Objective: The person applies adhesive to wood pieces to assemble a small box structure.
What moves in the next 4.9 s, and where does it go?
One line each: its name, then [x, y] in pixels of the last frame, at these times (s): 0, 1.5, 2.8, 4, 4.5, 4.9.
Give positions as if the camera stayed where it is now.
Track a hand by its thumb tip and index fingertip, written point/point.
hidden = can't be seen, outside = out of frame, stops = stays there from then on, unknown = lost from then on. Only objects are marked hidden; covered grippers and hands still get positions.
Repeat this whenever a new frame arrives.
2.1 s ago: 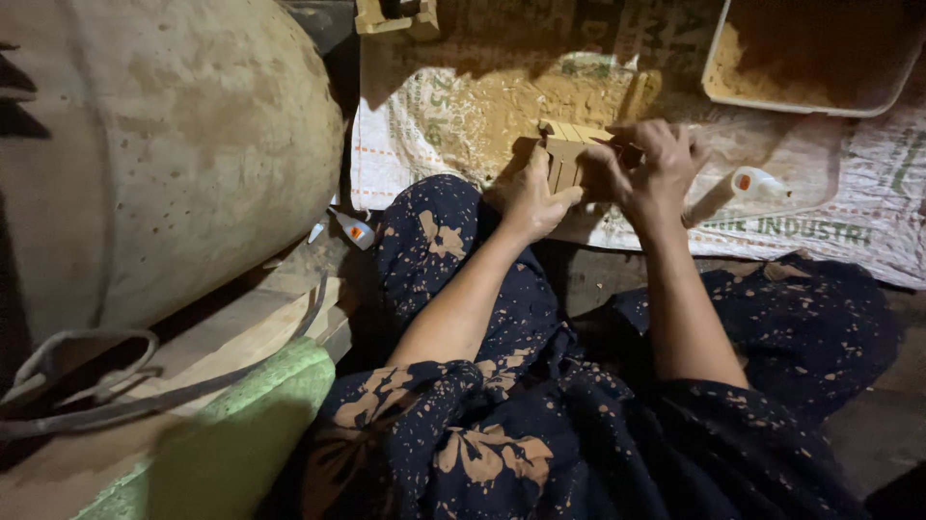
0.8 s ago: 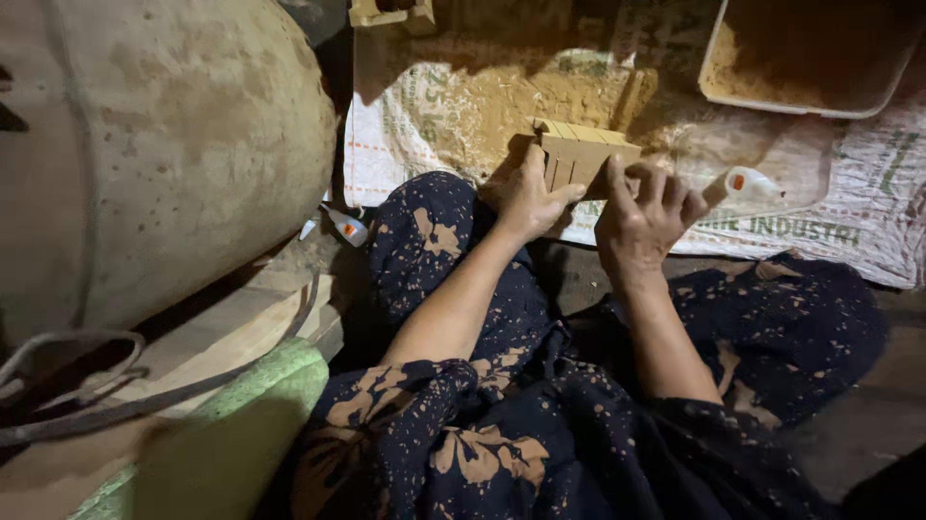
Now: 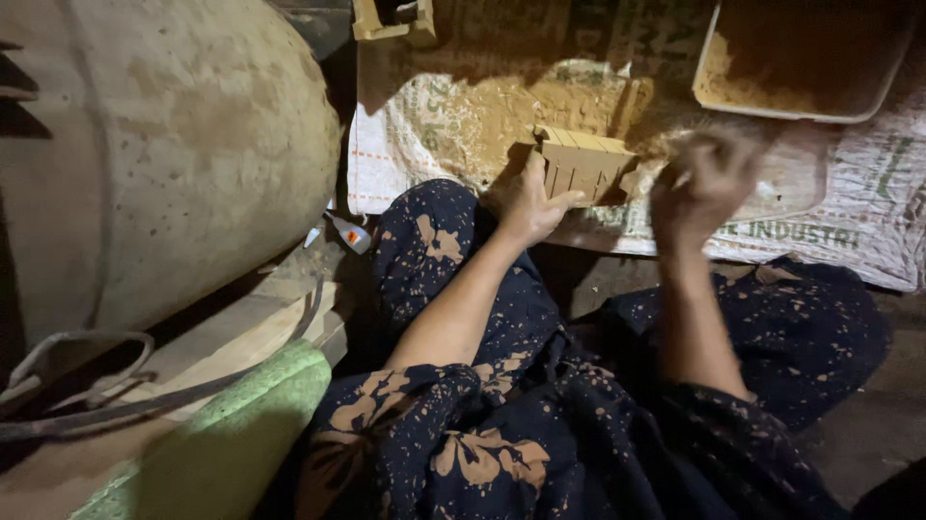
left hand: [582, 193]/[533, 150] [584, 194]/[532, 149] [557, 201]/[547, 177] [583, 194]/[533, 151] [579, 204]/[555, 170] [578, 203]/[554, 173]
right hand: [696, 150]/[682, 148] [717, 47]/[709, 70] [581, 139]/[587, 127] [749, 84]/[734, 81] [657, 150]/[660, 155] [636, 161]/[653, 151]

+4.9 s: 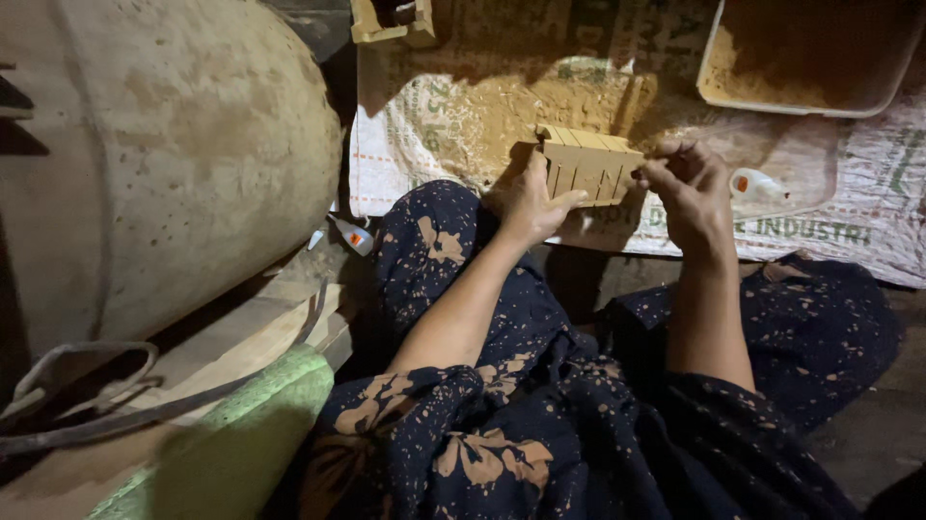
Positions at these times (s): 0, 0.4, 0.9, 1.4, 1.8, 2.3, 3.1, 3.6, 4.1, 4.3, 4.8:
small slotted wooden box: [589, 165] [585, 163] [587, 167] [583, 161] [570, 160] [575, 161] [584, 168] stops
white plastic glue bottle: [757, 186] [757, 186] [757, 186] [757, 186] [757, 186] [757, 186] [728, 205] [601, 223] stops
left hand: [580, 202]/[555, 172] [585, 201]/[555, 173] [583, 194]/[533, 153] [584, 195]/[539, 158] [574, 197]/[556, 170] [574, 195]/[553, 173] [590, 199]/[559, 174] [602, 209]/[564, 175] [582, 191]/[548, 176] [593, 203]/[556, 178] [588, 198]/[555, 171]
right hand: [638, 159]/[655, 148] [641, 151]/[660, 139] [750, 91]/[779, 99] [643, 139]/[644, 140] [596, 142]/[600, 135] [611, 126]/[620, 121] [700, 197]/[723, 195] [592, 230]/[608, 213] [592, 226]/[606, 217] [593, 228]/[608, 212] [591, 227]/[608, 209]

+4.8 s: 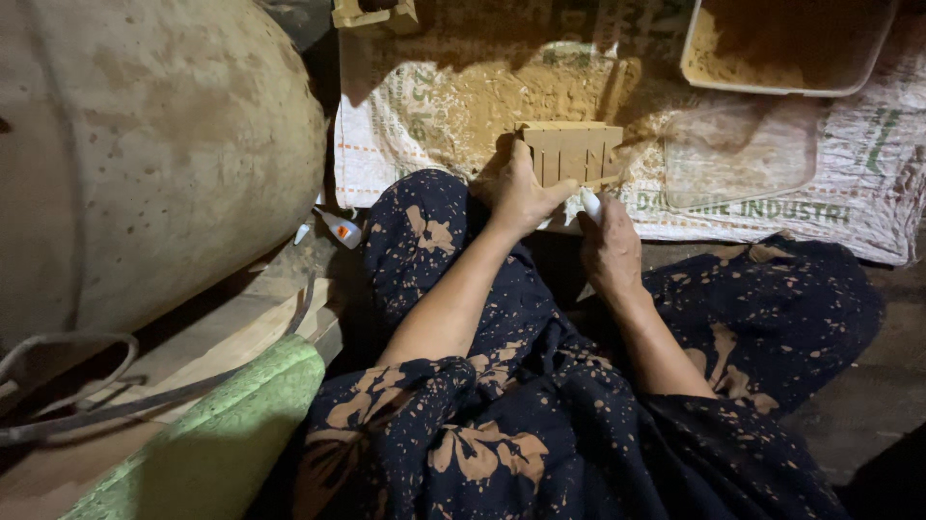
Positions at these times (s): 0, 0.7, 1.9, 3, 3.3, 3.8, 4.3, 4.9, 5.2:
white plastic glue bottle: [592, 205] [591, 207] [585, 205] [608, 183] [567, 173] [546, 165] stops
right hand: [579, 214]/[595, 196] [580, 216]/[590, 197] [575, 220]/[582, 205] [599, 196]/[616, 178] [565, 187]/[577, 166] [553, 172]/[555, 159] [554, 171]/[549, 157] [554, 179]/[548, 159] [553, 184]/[549, 162]

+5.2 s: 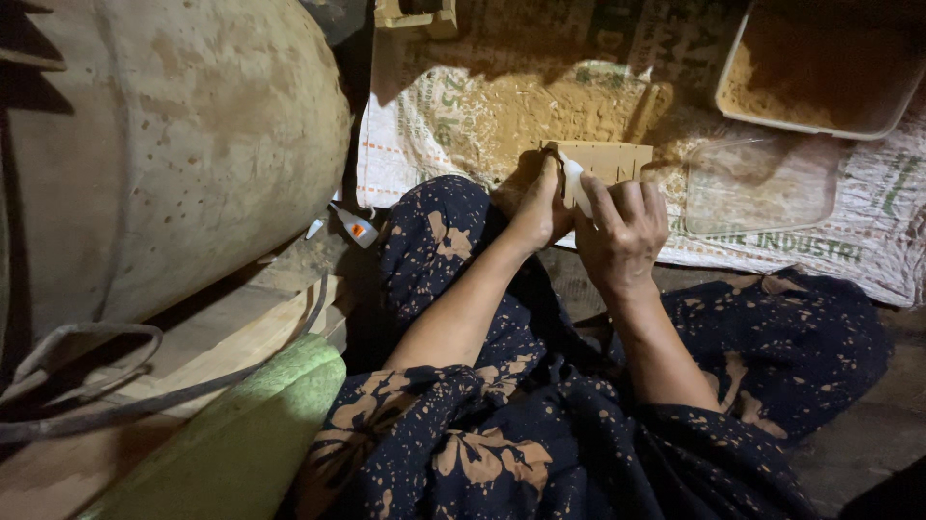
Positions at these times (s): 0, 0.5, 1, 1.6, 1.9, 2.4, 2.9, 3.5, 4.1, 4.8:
small slotted wooden box: [603, 166] [603, 166] [604, 167] [598, 172] [596, 173] [595, 174] [595, 175] [594, 169] [534, 108] [549, 120]
white plastic glue bottle: [576, 185] [576, 186] [584, 185] [603, 187] [611, 187] [625, 187] [640, 187] [693, 180] [760, 176] [760, 197]
left hand: [590, 208]/[573, 180] [596, 205]/[574, 176] [599, 217]/[581, 182] [599, 218]/[575, 185] [593, 213]/[574, 183] [581, 214]/[569, 177] [586, 214]/[572, 179] [584, 220]/[563, 177] [544, 165]/[518, 124] [553, 161]/[514, 152]
right hand: [585, 203]/[586, 181] [592, 200]/[583, 181] [599, 196]/[593, 181] [619, 193]/[610, 183] [626, 193]/[619, 183] [641, 194]/[635, 183] [652, 199]/[652, 184] [692, 188]/[711, 180] [759, 202]/[786, 186] [772, 204]/[802, 197]

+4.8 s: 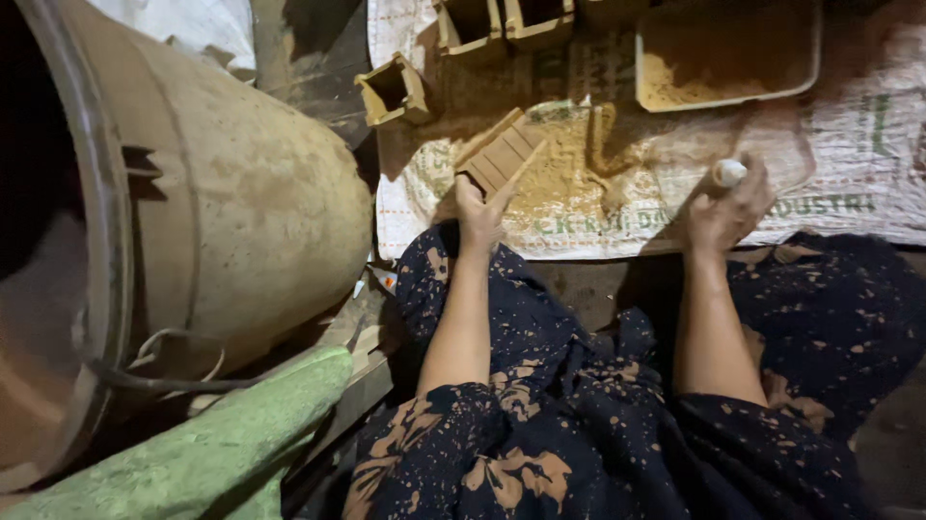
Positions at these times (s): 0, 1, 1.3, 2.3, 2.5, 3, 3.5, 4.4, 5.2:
small slotted wooden box: [501, 155] [533, 167] [537, 166] [521, 150] [536, 152] [537, 156] [527, 154] stops
left hand: [513, 184]/[481, 185] [538, 204]/[514, 163] [525, 209]/[507, 177] [500, 157]/[503, 170] [513, 162]/[505, 154] [516, 170]/[512, 157] [502, 143]/[497, 137] [501, 147]/[497, 138] [486, 153]/[499, 150]
right hand: [724, 173]/[749, 160] [534, 202]/[542, 178] [553, 199]/[558, 173] [669, 81]/[666, 87] [640, 136]/[638, 142] [585, 171]/[587, 168] [561, 185]/[564, 160] [554, 191]/[560, 164] [703, 85]/[729, 73]

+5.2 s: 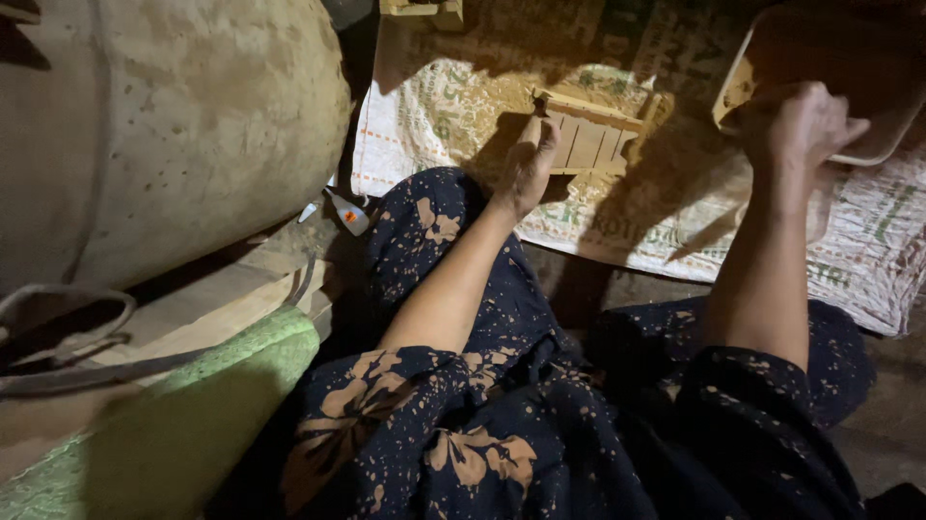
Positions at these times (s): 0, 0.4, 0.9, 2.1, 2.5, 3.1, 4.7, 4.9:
small slotted wooden box: [587, 137] [587, 133] [584, 133] [610, 141] [608, 151] [612, 140] stops
left hand: [550, 124]/[540, 110] [549, 112]/[551, 107] [552, 105]/[546, 97] [562, 120]/[557, 153] [565, 127]/[568, 147] [572, 127]/[586, 125] [569, 123]/[568, 140] [555, 124]/[548, 128]
right hand: [761, 106]/[791, 103] [627, 162]/[627, 168] [564, 177]/[579, 153] [746, 129]/[739, 126] [744, 112]/[757, 114] [584, 175]/[593, 179] [767, 109]/[759, 105] [701, 123]/[706, 131]

